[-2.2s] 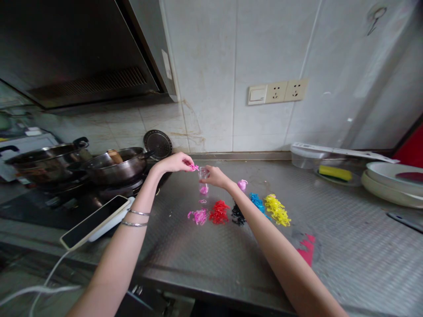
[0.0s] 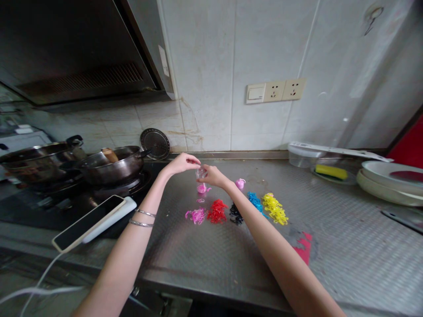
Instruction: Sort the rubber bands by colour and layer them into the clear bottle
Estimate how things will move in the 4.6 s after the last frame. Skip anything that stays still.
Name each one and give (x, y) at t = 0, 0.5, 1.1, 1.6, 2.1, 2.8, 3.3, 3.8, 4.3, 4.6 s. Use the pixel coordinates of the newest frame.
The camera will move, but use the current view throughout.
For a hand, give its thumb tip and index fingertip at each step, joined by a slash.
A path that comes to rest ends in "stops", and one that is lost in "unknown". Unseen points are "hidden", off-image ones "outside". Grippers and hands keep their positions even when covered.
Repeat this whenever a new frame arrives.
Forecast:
pinch of pink rubber bands: hidden hidden hidden hidden (197, 217) (195, 213) (192, 206) (194, 173) (198, 166) (197, 167)
left hand: (198, 167)/(200, 165) (204, 190)/(206, 184) stops
right hand: (198, 181)/(201, 174) (197, 182)/(201, 174) (211, 189)/(208, 190) (211, 195)/(209, 196) (201, 214)/(196, 213) (197, 214)/(197, 214) (196, 206)/(193, 206) (196, 175)/(195, 174) (199, 168)/(198, 166) (199, 170)/(197, 167)

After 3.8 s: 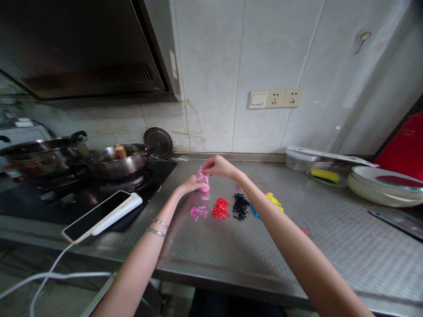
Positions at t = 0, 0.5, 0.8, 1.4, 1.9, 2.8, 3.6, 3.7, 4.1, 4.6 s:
pink rubber band: hidden hidden hidden (221, 193) (221, 193) (206, 162) hidden hidden hidden hidden
right hand: (203, 173)/(202, 172) (205, 166)/(203, 165) (205, 168)/(202, 166) (206, 164)/(203, 166) (219, 189)/(219, 189) (209, 162)/(206, 161) (202, 176)/(202, 170) stops

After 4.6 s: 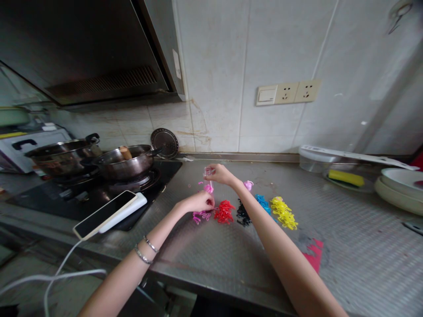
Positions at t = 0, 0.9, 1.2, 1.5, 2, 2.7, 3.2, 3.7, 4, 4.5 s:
left hand: (213, 208)/(214, 211) (205, 168)/(207, 169) (208, 168)/(209, 170) (203, 162)/(202, 163) (201, 183)/(199, 184) (190, 184)/(188, 186) (192, 188)/(190, 187) (200, 187)/(198, 189) (202, 191)/(202, 192) (199, 195)/(203, 193)

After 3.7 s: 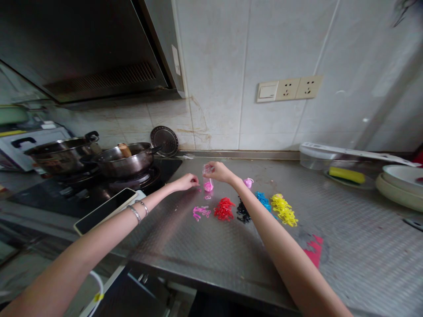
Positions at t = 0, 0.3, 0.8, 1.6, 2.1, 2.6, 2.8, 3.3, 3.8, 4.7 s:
pink rubber band: (200, 191) (200, 191) (200, 192) (198, 166) (207, 166) hidden hidden hidden hidden hidden
left hand: (199, 185)/(198, 186) (202, 188)/(202, 189) (199, 192)/(203, 190) (198, 170)/(197, 170) (205, 167)/(207, 168) (204, 160)/(207, 161) (199, 174)/(204, 167) (211, 183)/(210, 179) stops
right hand: (204, 175)/(206, 170) (204, 175)/(206, 170) (204, 175)/(206, 171) (204, 175)/(206, 170) (205, 175)/(205, 170) (204, 175)/(206, 170) (204, 175)/(205, 170) (205, 176)/(206, 170) (213, 182)/(211, 183) (207, 194)/(201, 196)

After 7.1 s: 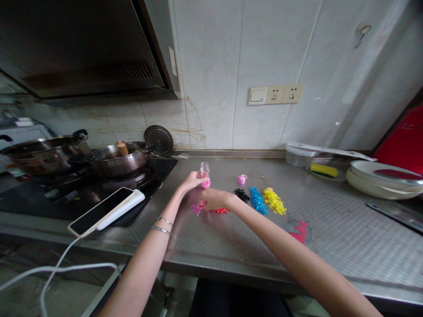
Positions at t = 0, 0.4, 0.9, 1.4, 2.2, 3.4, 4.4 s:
bunch of pink rubber bands: (199, 207) (199, 206) (204, 165) (205, 162) hidden hidden hidden
pink rubber band: hidden hidden hidden hidden (215, 189) (216, 185) (205, 162)
right hand: (207, 206)/(206, 209) (205, 206)/(202, 208) (210, 165)/(206, 165) (209, 164)/(204, 163) (219, 180)/(218, 180) (221, 185)/(216, 182) (208, 161)/(203, 159)

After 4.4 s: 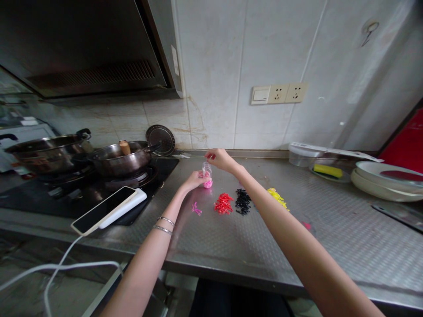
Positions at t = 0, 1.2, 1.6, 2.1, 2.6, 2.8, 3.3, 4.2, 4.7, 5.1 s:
clear plastic bottle: (207, 175) (207, 175) (207, 175) (207, 175) (208, 176) (207, 175) (207, 175) (208, 175) (208, 176) (216, 174)
small bunch of pink rubber bands: (197, 209) (196, 208) (198, 206) (207, 157) (205, 165) (206, 163) hidden hidden hidden hidden
pink rubber band: hidden hidden (192, 208) (192, 208) (192, 208) (192, 208) (192, 208) (209, 158) hidden hidden
right hand: (210, 161)/(205, 159) (201, 209)/(198, 212) (202, 207)/(198, 210) (209, 159)/(206, 158) (208, 163)/(205, 163) (209, 161)/(205, 161) (196, 207)/(189, 208) (212, 160)/(207, 159) (208, 169)/(208, 159) (214, 172)/(217, 170)

